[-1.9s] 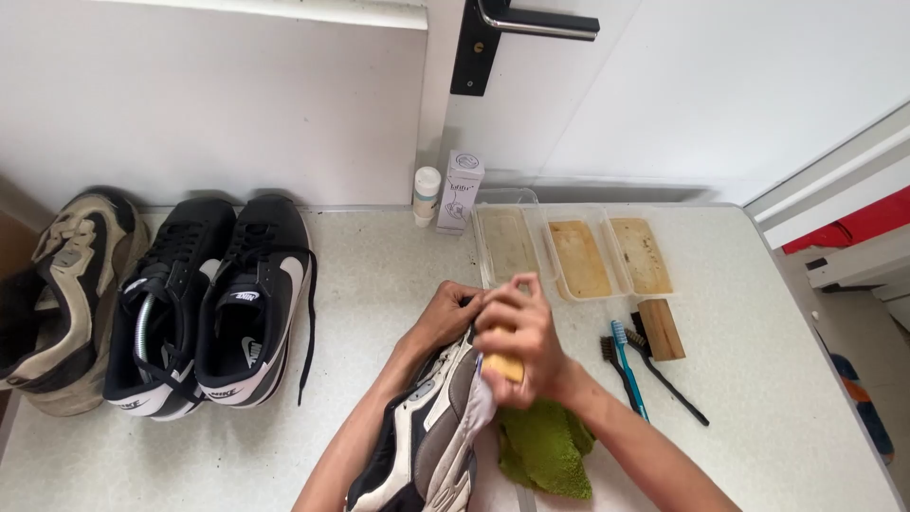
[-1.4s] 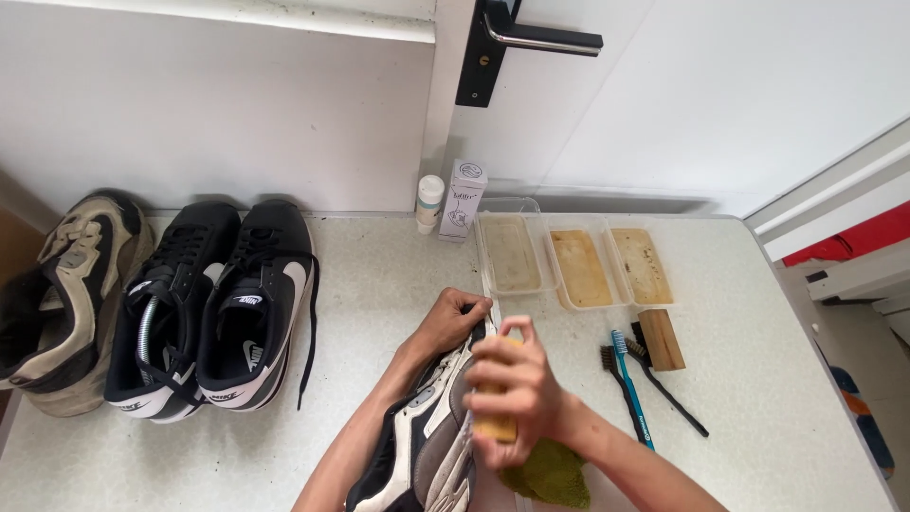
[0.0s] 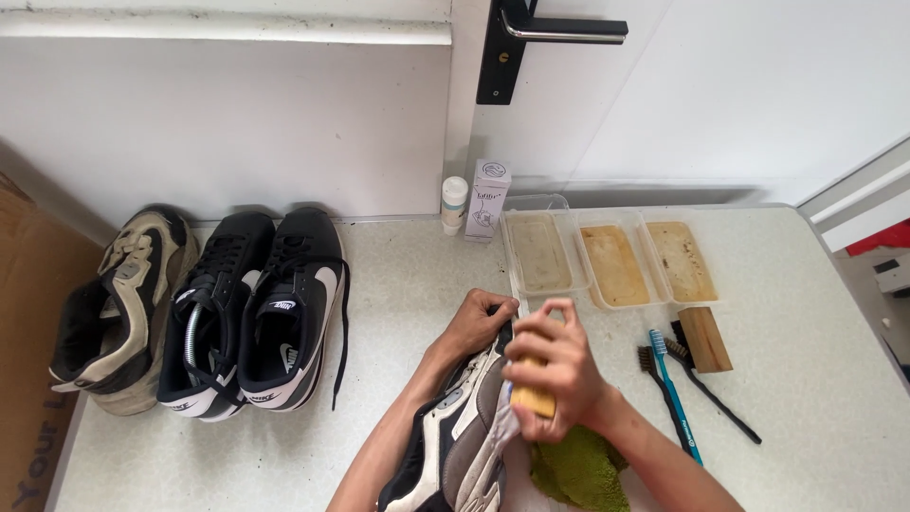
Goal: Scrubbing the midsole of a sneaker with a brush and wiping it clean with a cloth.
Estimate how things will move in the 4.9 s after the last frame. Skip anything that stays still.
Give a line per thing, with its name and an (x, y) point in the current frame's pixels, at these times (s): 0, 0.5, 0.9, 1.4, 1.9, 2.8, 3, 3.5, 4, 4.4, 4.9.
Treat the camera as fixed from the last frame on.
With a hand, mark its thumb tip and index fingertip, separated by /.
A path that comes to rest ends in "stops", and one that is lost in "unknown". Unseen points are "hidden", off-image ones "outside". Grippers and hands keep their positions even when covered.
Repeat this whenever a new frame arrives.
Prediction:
wooden brush with blue and white bristles: (533, 381) (548, 372) (538, 386) (535, 398) (546, 356) (542, 385) (546, 374) (547, 392) (555, 335) (596, 327) (594, 339)
left hand: (519, 299)/(497, 328) (517, 303)/(495, 325) (519, 300)/(496, 328) (517, 302)/(489, 321) (518, 303)/(495, 325) (517, 303)/(491, 323) (519, 302)/(498, 330) (518, 307)/(501, 327) (520, 305)/(502, 327) (513, 291)/(518, 324) (507, 295)/(512, 326)
right hand: (514, 409)/(505, 376) (521, 396)/(516, 371) (511, 411)/(506, 390) (504, 443)/(503, 414) (522, 379)/(516, 357) (508, 431)/(506, 405) (515, 408)/(512, 389) (508, 433)/(512, 414) (523, 347)/(529, 342) (575, 332)/(585, 315) (577, 361)/(608, 348)

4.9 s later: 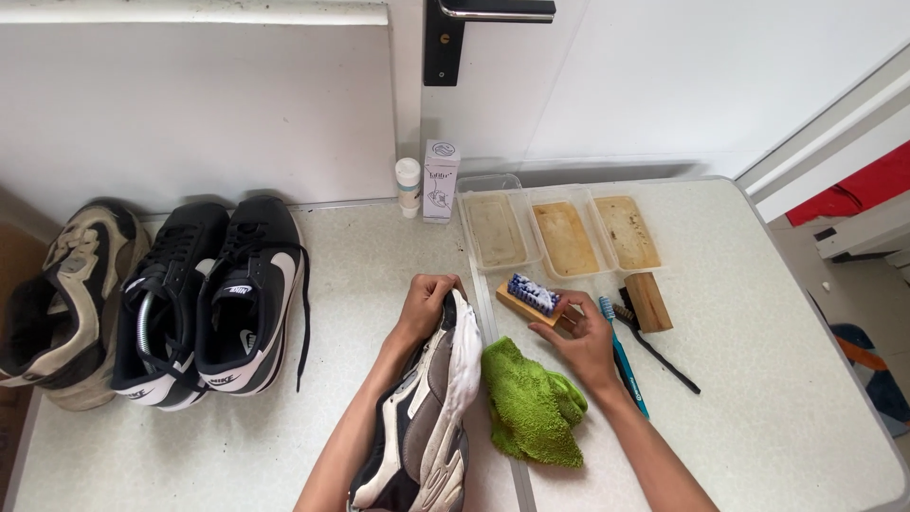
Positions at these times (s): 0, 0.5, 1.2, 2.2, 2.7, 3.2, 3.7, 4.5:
beige, black and grey sneaker: (424, 415) (428, 439) (423, 431) (422, 423) stops
green cloth: (532, 404) (532, 404) (479, 302) (490, 460) (559, 371) (529, 394) (473, 340) (472, 495)
left hand: (461, 273)/(467, 301) (444, 292)/(452, 325) (447, 289)/(438, 323) (438, 283)/(450, 319) (439, 283)/(451, 318) (441, 282)/(451, 319) (437, 280)/(444, 312) (439, 280)/(451, 316)
right hand: (529, 330)/(556, 316) (543, 320)/(574, 317) (500, 335)/(477, 269) (484, 497)/(463, 449) (566, 393)/(528, 351) (523, 420)/(499, 379) (475, 346)/(457, 314) outside/(444, 503)

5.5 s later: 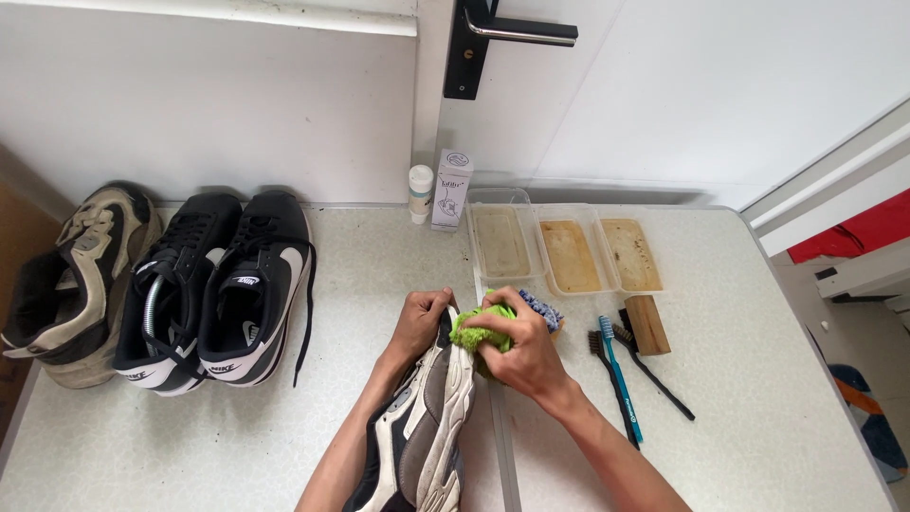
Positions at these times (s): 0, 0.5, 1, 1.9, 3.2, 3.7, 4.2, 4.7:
beige, black and grey sneaker: (419, 427) (419, 423) (417, 421) (440, 421) (529, 341) (510, 372) (450, 380) (444, 387)
green cloth: (482, 333) (484, 353) (462, 449) (543, 423) stops
left hand: (450, 289)/(448, 321) (449, 286)/(448, 321) (443, 285)/(454, 318) (454, 298)/(466, 309) (407, 268)/(450, 257) (430, 273)/(460, 272) (436, 278)/(453, 257) (457, 294)/(457, 262)
right hand: (486, 339)/(464, 332) (488, 364)/(469, 353) (456, 467)/(434, 444) (465, 511)/(512, 381) (584, 381)/(539, 354) (591, 369)/(534, 381) (416, 463)/(463, 353) (526, 340)/(561, 290)

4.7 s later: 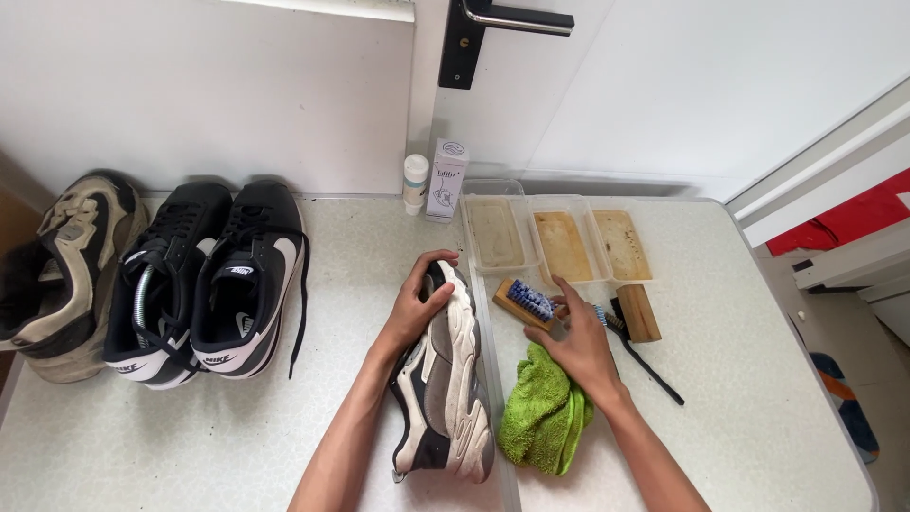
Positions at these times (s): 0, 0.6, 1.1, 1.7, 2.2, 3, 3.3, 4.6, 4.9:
beige, black and grey sneaker: (442, 377) (423, 408) (419, 422) (423, 400) (418, 393) (415, 395) (415, 397) (418, 391) (421, 391)
wooden brush with blue and white bristles: (526, 304) (476, 408) (493, 378) (485, 399) (486, 352) (476, 375) (478, 369) (493, 319) (492, 312)
left hand: (455, 285)/(454, 254) (460, 291)/(460, 301) (479, 292)/(449, 310) (474, 275)/(448, 287) stops
right hand: (522, 330)/(556, 281) (484, 409)/(447, 420) (479, 404)/(475, 373) (476, 440)/(466, 409) (473, 385)/(465, 353) (464, 402)/(456, 369) (467, 415)/(455, 368) (476, 342)/(471, 321) (476, 351)/(468, 323)

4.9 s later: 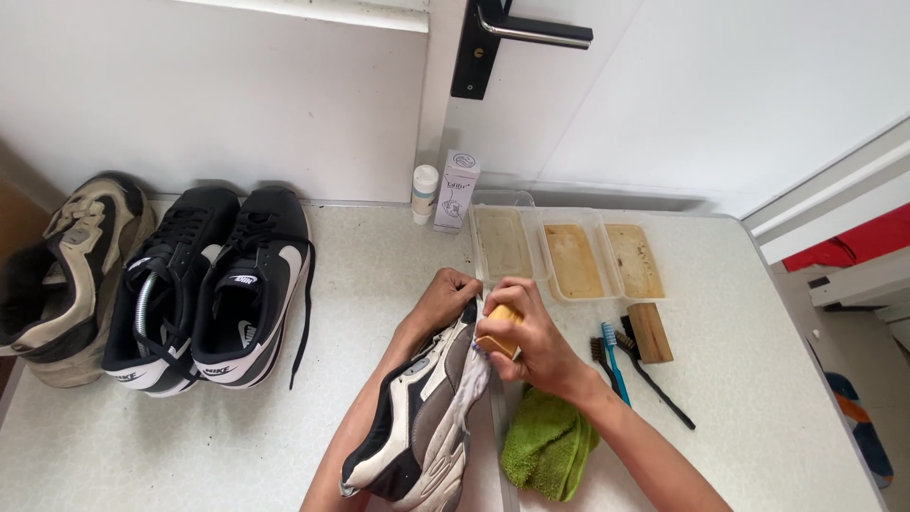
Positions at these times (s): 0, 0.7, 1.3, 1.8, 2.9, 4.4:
beige, black and grey sneaker: (422, 410) (423, 409) (423, 408) (425, 398) (442, 389) (436, 384)
wooden brush with blue and white bristles: (498, 331) (504, 355) (470, 435) (476, 420) (510, 246) (484, 384)
left hand: (481, 286)/(457, 298) (484, 287)/(459, 300) (474, 281)/(451, 295) (443, 263)/(438, 272) (439, 467)/(413, 428) (427, 433)/(428, 404)
right hand: (480, 372)/(473, 342) (484, 394)/(481, 354) (452, 454)/(444, 437) (460, 428)/(451, 428) (502, 261)/(492, 234) (467, 402)/(459, 391)

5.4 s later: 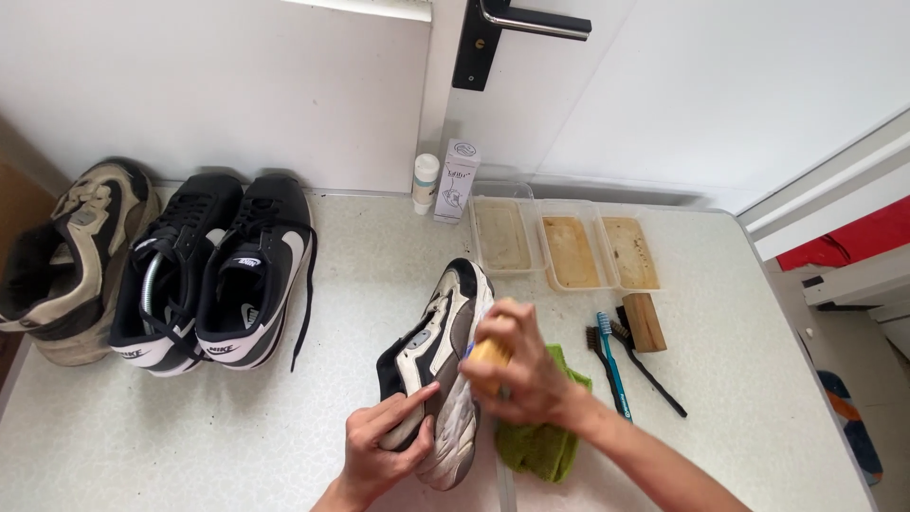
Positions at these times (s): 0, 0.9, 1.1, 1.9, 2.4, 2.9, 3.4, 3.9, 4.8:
beige, black and grey sneaker: (438, 370) (440, 368) (439, 365) (437, 372) (441, 362) (443, 360) (448, 391) (446, 372) (440, 362)
wooden brush with blue and white bristles: (486, 364) (465, 427) (467, 410) (476, 392) (468, 432) (470, 412) (484, 420) (471, 420) (460, 430)
left hand: (430, 414)/(435, 385) (427, 412)/(434, 383) (426, 410)/(433, 381) (428, 413)/(438, 385) (429, 412)/(434, 383) (429, 415)/(436, 383) (436, 445)/(443, 408) (434, 424)/(439, 393) (427, 420)/(434, 389)
right hand: (468, 382)/(464, 365) (456, 480)/(442, 472) (452, 452)/(442, 441) (460, 407)/(451, 397) (451, 471)/(472, 445) (446, 446)/(468, 415) (456, 444)/(481, 424) (453, 448)/(481, 427) (446, 470)/(467, 450)

